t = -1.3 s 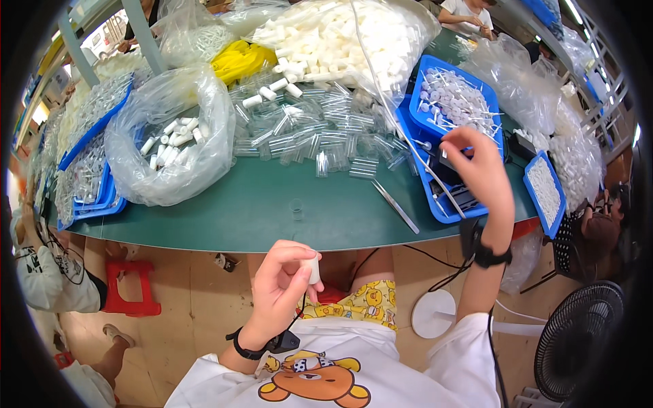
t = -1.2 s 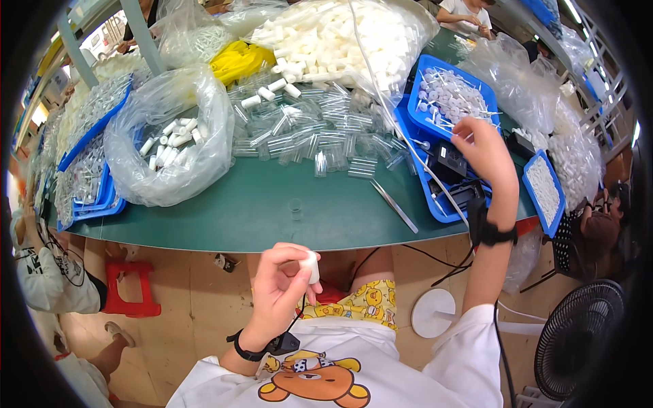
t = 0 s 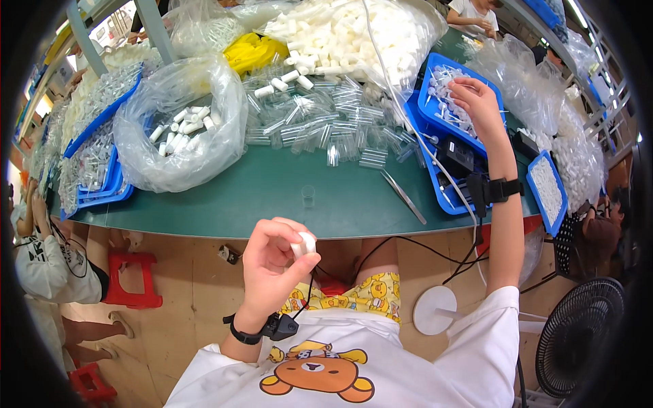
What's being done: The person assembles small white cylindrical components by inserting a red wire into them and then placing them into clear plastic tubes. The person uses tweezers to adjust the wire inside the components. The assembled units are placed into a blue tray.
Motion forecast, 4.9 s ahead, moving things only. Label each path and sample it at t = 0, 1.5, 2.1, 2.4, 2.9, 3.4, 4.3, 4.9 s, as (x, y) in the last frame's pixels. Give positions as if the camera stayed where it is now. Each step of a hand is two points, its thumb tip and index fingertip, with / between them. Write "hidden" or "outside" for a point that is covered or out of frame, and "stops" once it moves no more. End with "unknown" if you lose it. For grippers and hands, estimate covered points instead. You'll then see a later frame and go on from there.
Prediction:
white slit foam cylinder: (304, 245) (344, 272) (347, 265) (348, 265) (344, 261) (343, 255) (342, 258) (335, 261)
left hand: (316, 258)/(295, 239) (356, 291)/(351, 250) (331, 283)/(340, 240) (329, 286)/(344, 247) (322, 272)/(336, 247) (322, 268)/(337, 244) (339, 278)/(339, 248) (333, 271)/(332, 248)
right hand: (453, 85)/(451, 81) (372, 266)/(367, 193) (376, 259)/(377, 202) (377, 259)/(377, 209) (377, 258)/(377, 213) (374, 261)/(377, 208) (371, 270)/(369, 224) (352, 282)/(354, 234)

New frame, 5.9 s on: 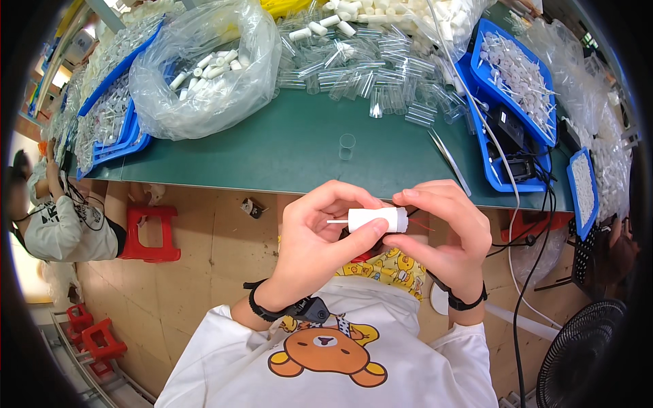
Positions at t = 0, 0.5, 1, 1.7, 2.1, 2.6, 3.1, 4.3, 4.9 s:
white slit foam cylinder: (372, 220) (374, 224) (374, 241) (385, 240) (400, 229) (407, 178) (399, 180) (393, 209) (389, 220)
translucent cap with white stem and red wires: (402, 219) (401, 225) (401, 239) (410, 238) (424, 234) (429, 177) (422, 185) (416, 206) (413, 213)
clear plastic tube: (346, 147) (346, 147) (346, 147) (346, 147) (346, 147) (349, 149) (352, 174) (363, 210) (368, 223)
left hand: (380, 224)/(375, 202) (378, 230)/(376, 210) (379, 252)/(379, 236) (359, 225)/(365, 212) (349, 170)/(321, 130) (355, 161)/(344, 141) (364, 191)/(362, 164) (376, 226)/(379, 202) (381, 239)/(380, 213)
right hand: (391, 236)/(404, 202) (396, 242)/(406, 220) (384, 262)/(396, 221) (392, 250)/(397, 227) (404, 242)/(413, 220) (416, 183)/(420, 167) (399, 189)/(413, 168) (398, 216)/(398, 195) (411, 232)/(397, 196)

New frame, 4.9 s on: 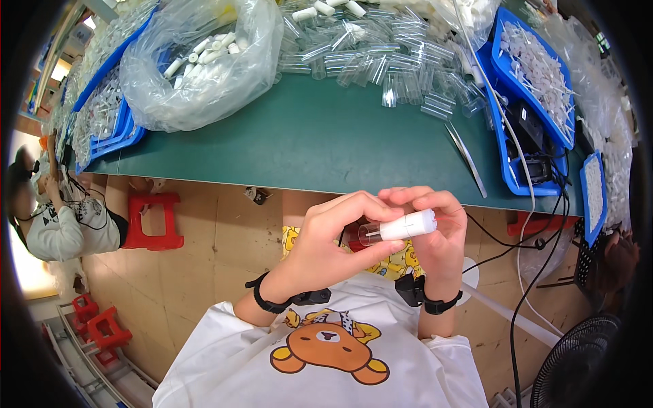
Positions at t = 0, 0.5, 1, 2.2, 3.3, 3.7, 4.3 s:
white slit foam cylinder: (402, 227) (395, 237) (385, 236) (365, 244) (368, 251) (369, 238) (358, 231)
translucent cap with white stem and red wires: (428, 220) (418, 225) (405, 223) (378, 225) (381, 235) (375, 219) (363, 220)
clear plastic tube: (379, 233) (385, 242) (380, 242) (365, 247) (366, 255) (367, 244) (357, 234)
left hand: (391, 246)/(392, 218) (402, 252)/(397, 222) (391, 250)/(394, 215) (357, 209)/(376, 244) (370, 228)/(377, 256) (363, 217)/(387, 232) (362, 234)/(369, 211)
right hand: (425, 243)/(413, 202) (424, 238)/(396, 213) (425, 222)/(385, 197) (390, 226)/(358, 208) (389, 234)/(335, 226) (402, 223)/(361, 195) (390, 228)/(394, 183)

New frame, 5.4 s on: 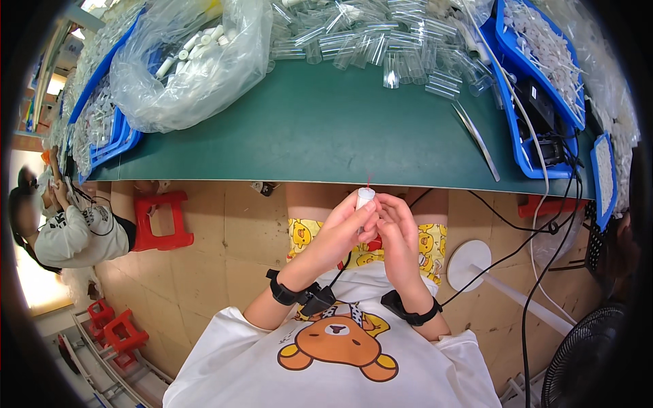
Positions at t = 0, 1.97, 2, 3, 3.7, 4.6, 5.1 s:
white slit foam cylinder: (363, 203) (370, 240) (371, 241) (384, 253) (386, 261) (391, 297) (392, 300)
translucent cap with white stem and red wires: (366, 194) (377, 223) (378, 224) (391, 242) (392, 254) (404, 266) (402, 269)
clear plastic tube: (363, 206) (369, 242) (370, 243) (383, 255) (385, 263) (389, 300) (391, 303)
left hand: (369, 202)/(380, 207) (360, 219)/(378, 230) (360, 220)/(377, 231) (386, 220)/(402, 247) (373, 235)/(392, 259) (365, 280)/(388, 243) (373, 296)/(395, 248)
right hand: (380, 220)/(377, 197) (387, 220)/(350, 211) (387, 221)/(348, 214) (408, 223)/(359, 211) (411, 237)/(360, 214) (356, 317)/(418, 265) (365, 335)/(415, 261)

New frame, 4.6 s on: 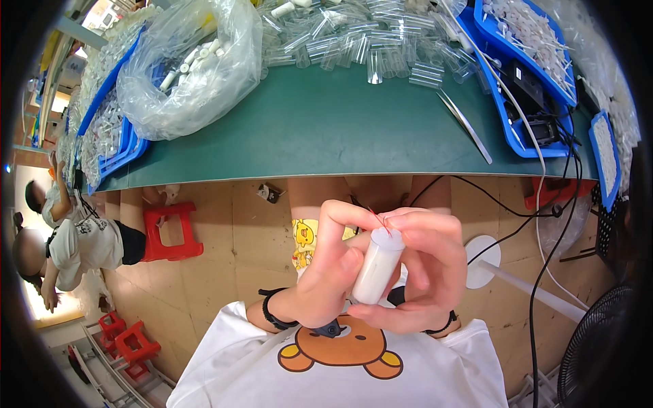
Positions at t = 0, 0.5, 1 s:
left hand: (348, 252)/(372, 219) (357, 269)/(378, 223) (350, 263)/(383, 222)
right hand: (347, 297)/(398, 234) (356, 315)/(394, 230) (354, 295)/(395, 238)

